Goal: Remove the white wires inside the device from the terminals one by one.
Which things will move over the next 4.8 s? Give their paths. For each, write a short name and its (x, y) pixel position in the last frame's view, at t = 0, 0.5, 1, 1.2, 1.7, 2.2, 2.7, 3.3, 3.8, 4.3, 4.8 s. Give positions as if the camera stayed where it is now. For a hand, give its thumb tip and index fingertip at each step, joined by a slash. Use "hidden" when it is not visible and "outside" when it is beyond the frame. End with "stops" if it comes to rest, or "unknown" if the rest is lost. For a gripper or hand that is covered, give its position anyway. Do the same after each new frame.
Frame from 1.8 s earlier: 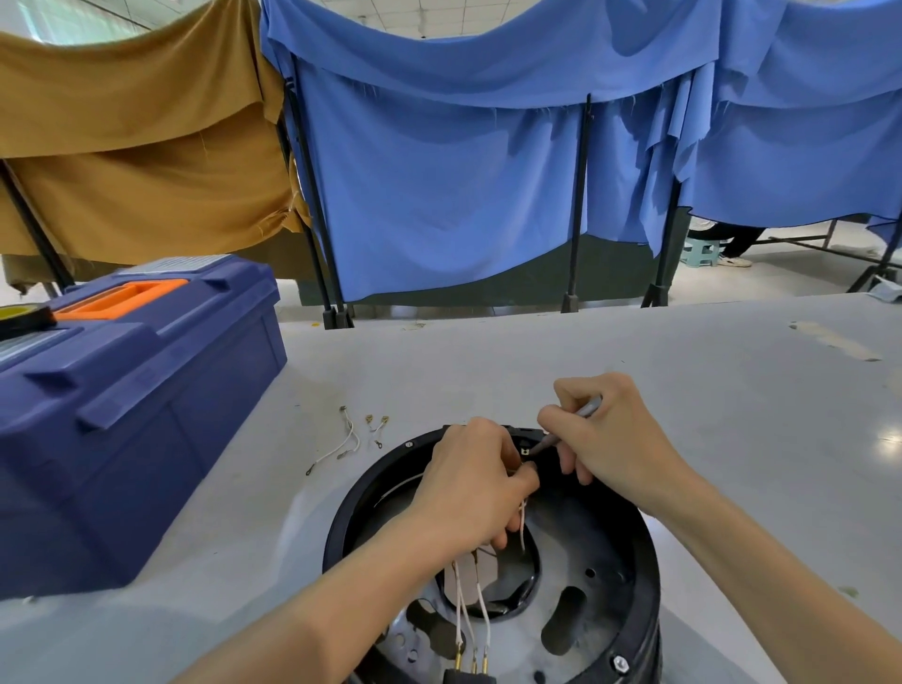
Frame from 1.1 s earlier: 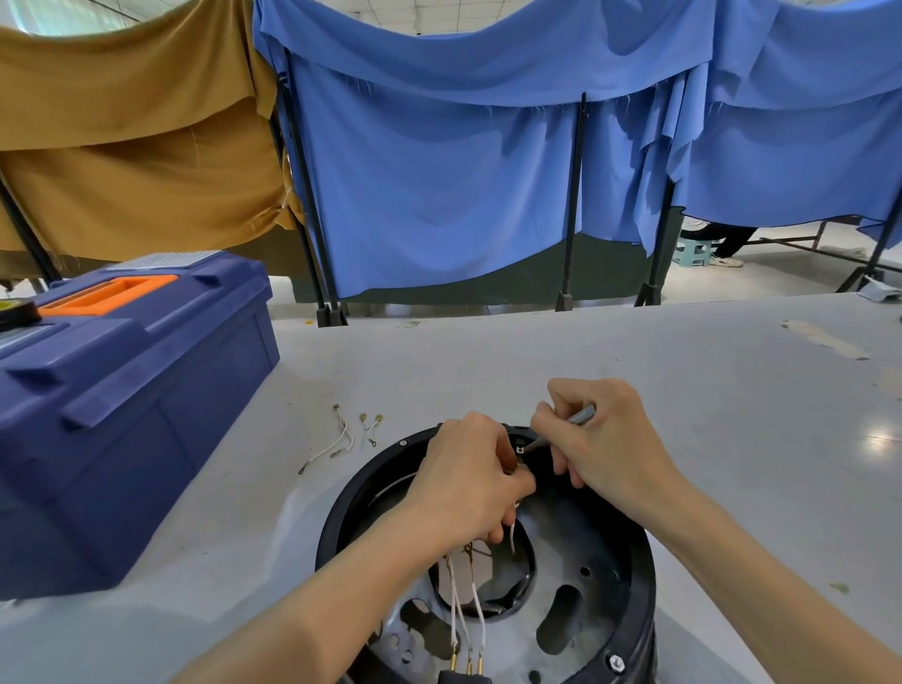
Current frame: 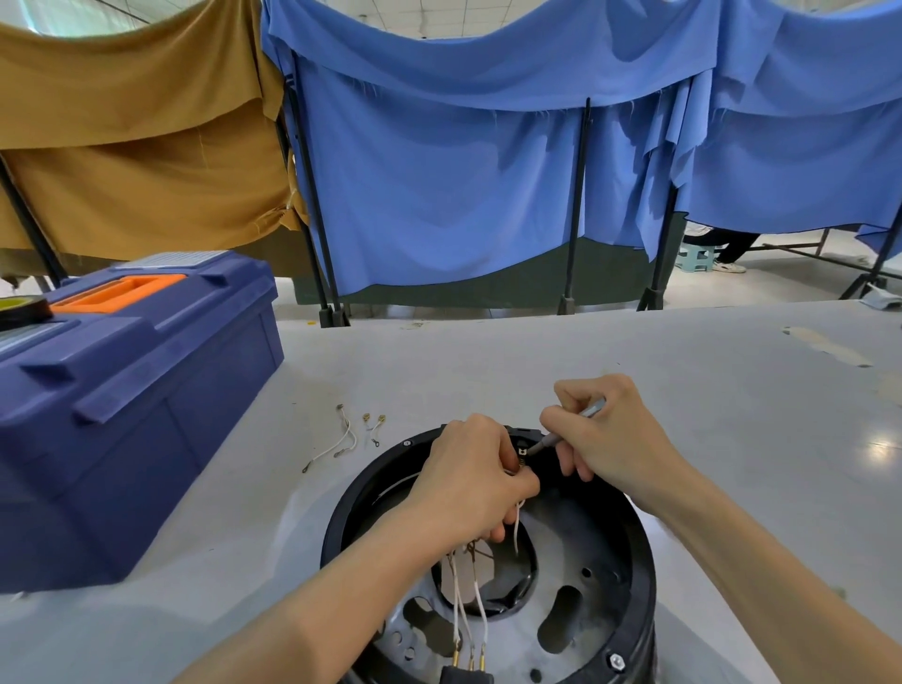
slim gray screwdriver: (565, 426) (570, 428) (570, 428) (570, 424) (536, 423) stops
white wire with four brass connectors: (517, 518) (511, 519) (502, 518) (508, 503) stops
left hand: (523, 472)/(510, 483) (518, 475)/(505, 491) (537, 487)/(517, 483) (515, 466)/(492, 470) (493, 456)/(493, 461) (499, 463)/(494, 470) (504, 461)/(494, 477) (514, 473)/(494, 462) (511, 458)/(497, 472) (502, 459)/(492, 481) (501, 460)/(493, 480)
right hand: (553, 416)/(590, 433) (556, 417)/(596, 433) (556, 413)/(595, 436) (557, 410)/(596, 431) (518, 403)/(552, 427) (527, 414)/(556, 432) stops

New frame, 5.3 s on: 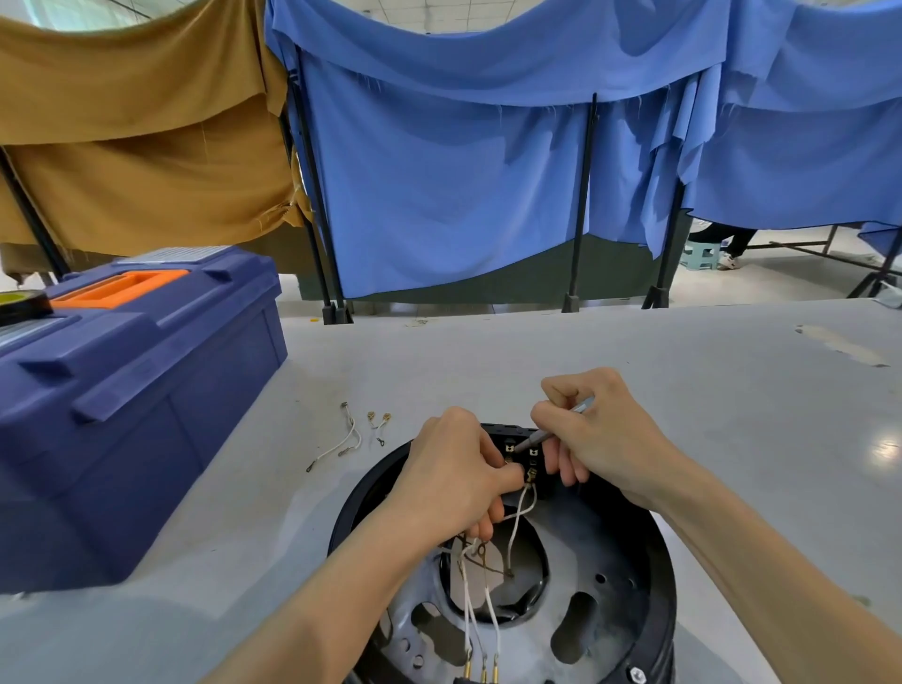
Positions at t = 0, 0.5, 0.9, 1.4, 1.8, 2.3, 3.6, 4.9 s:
slim gray screwdriver: (552, 424) (554, 427) (551, 428) (557, 429) (552, 429) (553, 426) (558, 427) (530, 421)
left hand: (515, 466)/(502, 488) (515, 467)/(504, 486) (517, 467)/(502, 483) (518, 475)/(503, 484) (519, 475)/(504, 489) (516, 468)/(501, 488) (515, 486)/(503, 494) (486, 459)/(485, 477)
right hand: (542, 412)/(578, 429) (543, 413)/(568, 435) (540, 412)/(573, 435) (545, 415)/(575, 440) (538, 411)/(563, 439) (546, 414)/(576, 431) (545, 412)/(574, 438) (521, 408)/(545, 426)

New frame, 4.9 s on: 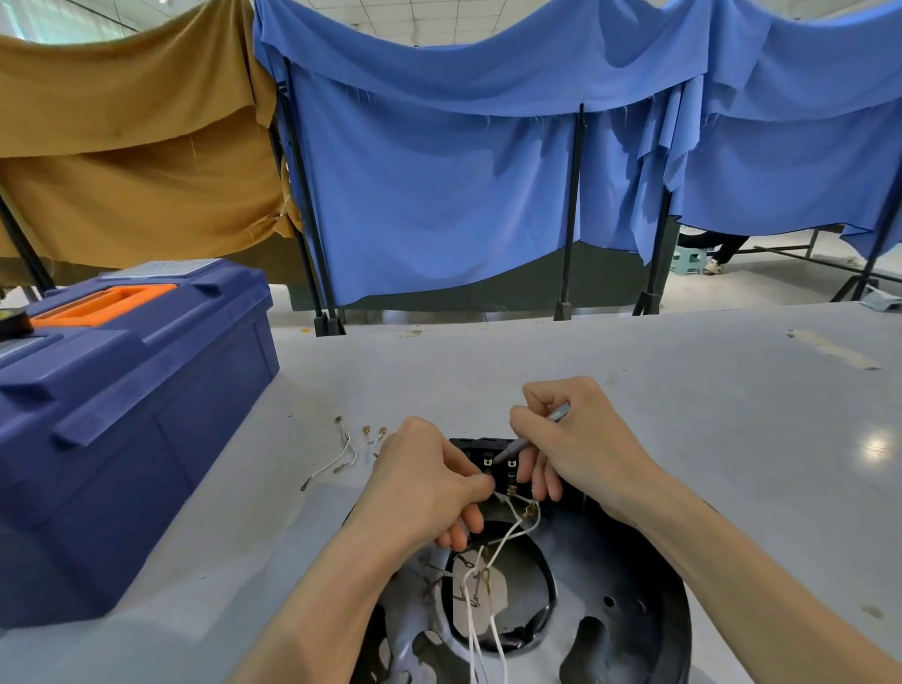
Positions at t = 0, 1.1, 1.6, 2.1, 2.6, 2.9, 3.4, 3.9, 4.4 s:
left hand: (487, 474)/(486, 493) (495, 495)/(481, 488) (493, 486)/(479, 485) (487, 474)/(478, 491) (485, 476)/(478, 493) (484, 476)/(477, 492) (487, 492)/(477, 496) (492, 478)/(478, 495) (491, 481)/(476, 495)

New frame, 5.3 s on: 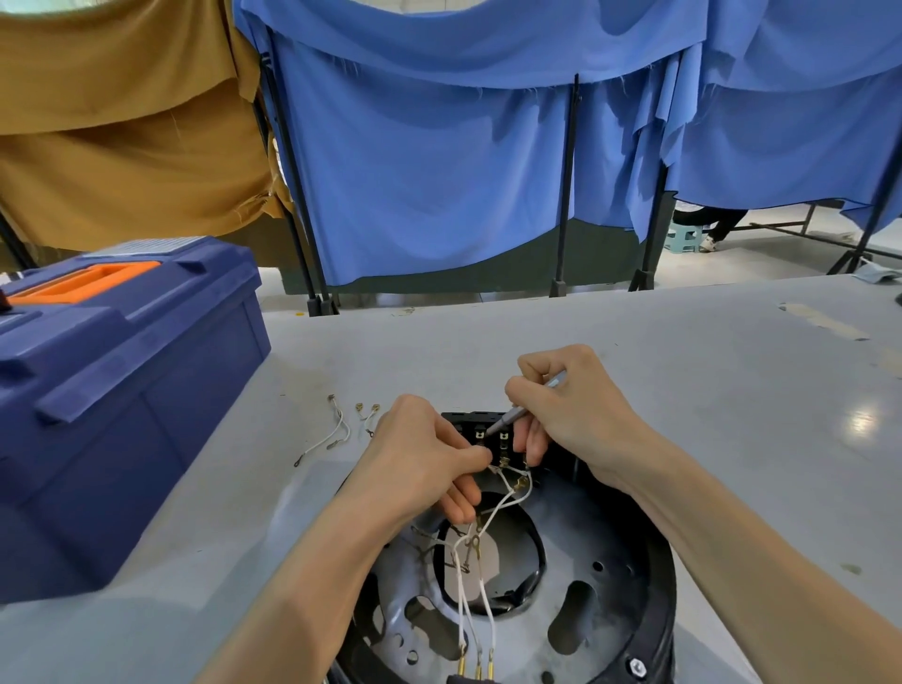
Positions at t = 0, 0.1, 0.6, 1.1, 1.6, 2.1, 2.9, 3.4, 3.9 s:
slim gray screwdriver: (524, 405) (522, 407) (524, 413) (529, 406) (545, 402) (510, 409) stops
left hand: (489, 450)/(477, 467) (490, 448)/(476, 465) (480, 460)/(476, 479) (479, 460)/(462, 463) (470, 442)/(467, 456) (473, 447)/(472, 473) stops
right hand: (514, 389)/(539, 407) (513, 390)/(541, 409) (510, 399)/(543, 410) (518, 389)/(545, 406) (534, 388)/(553, 406) (496, 394)/(522, 410) (502, 388)/(531, 411) stops

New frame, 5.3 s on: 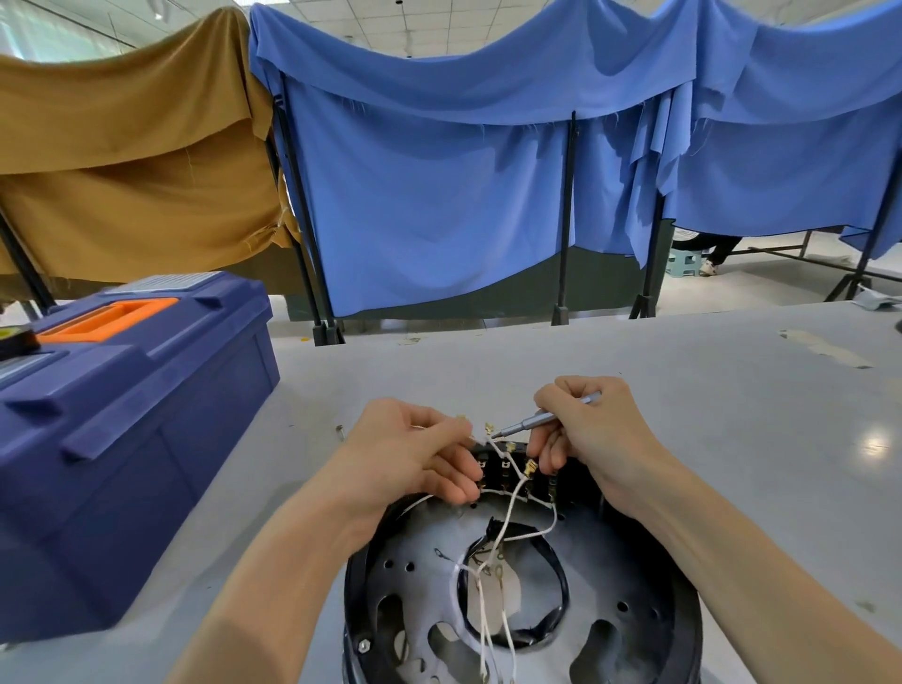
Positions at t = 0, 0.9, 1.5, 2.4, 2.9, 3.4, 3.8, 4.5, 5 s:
slim gray screwdriver: (544, 417) (550, 410) (519, 437) (539, 406) (537, 410) (541, 401) (537, 419) (521, 442) (520, 444)
white wire with four brass connectors: (519, 477) (537, 451) (498, 440) (370, 381) (368, 448) stops
left hand: (470, 427)/(469, 454) (486, 390)/(500, 415) (465, 377)/(475, 400) (315, 377)/(332, 376) (326, 424)/(332, 435) (435, 391)/(422, 407) (483, 499)/(468, 487) (475, 482)/(469, 506) (479, 479)/(473, 498)
right hand: (539, 402)/(544, 418) (531, 353)/(512, 414) (473, 471)/(482, 472) (505, 377)/(501, 418) (508, 379)/(501, 425) (510, 398)/(502, 413) (511, 403)/(513, 430) (492, 443)/(505, 457) (489, 446)/(511, 469)

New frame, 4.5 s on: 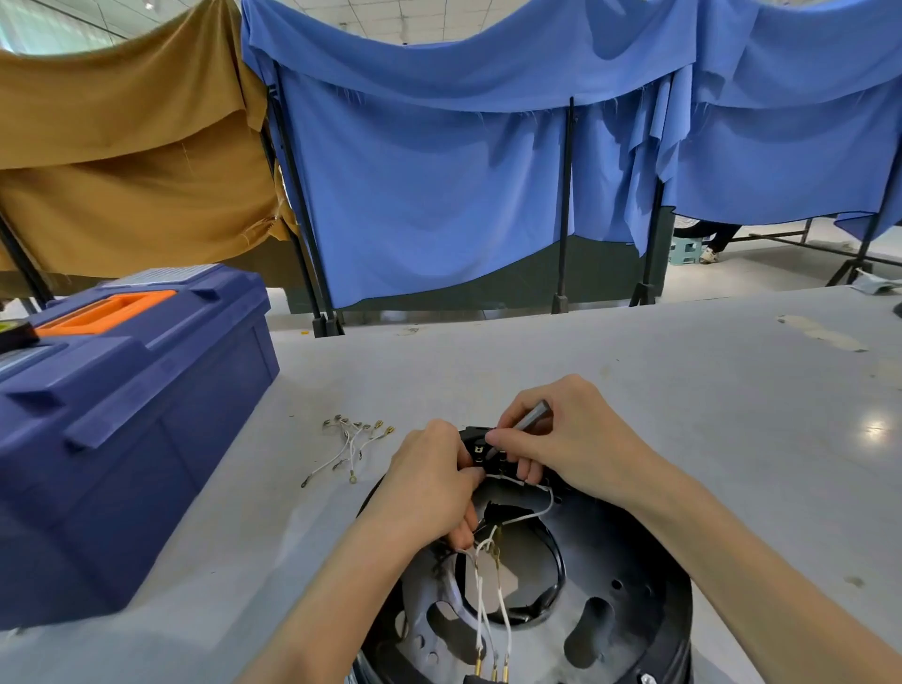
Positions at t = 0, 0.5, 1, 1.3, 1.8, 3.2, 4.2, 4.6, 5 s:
slim gray screwdriver: (517, 427) (516, 429) (518, 430) (517, 425) (516, 429) (516, 428) (540, 409) (549, 419) (545, 429)
left hand: (473, 467)/(467, 491) (476, 465)/(471, 483) (477, 463)/(470, 482) (482, 468)/(470, 484) (479, 467)/(469, 488) (484, 469)/(470, 491) (473, 490)/(473, 491) (475, 484)/(476, 473) (507, 471)/(497, 498)
right hand: (489, 429)/(501, 442) (485, 431)/(507, 454) (485, 433)/(502, 454) (486, 428)/(501, 450) (484, 428)/(501, 455) (491, 421)/(504, 442) (520, 395)/(525, 428) (528, 403)/(545, 441) (518, 414)/(533, 444)

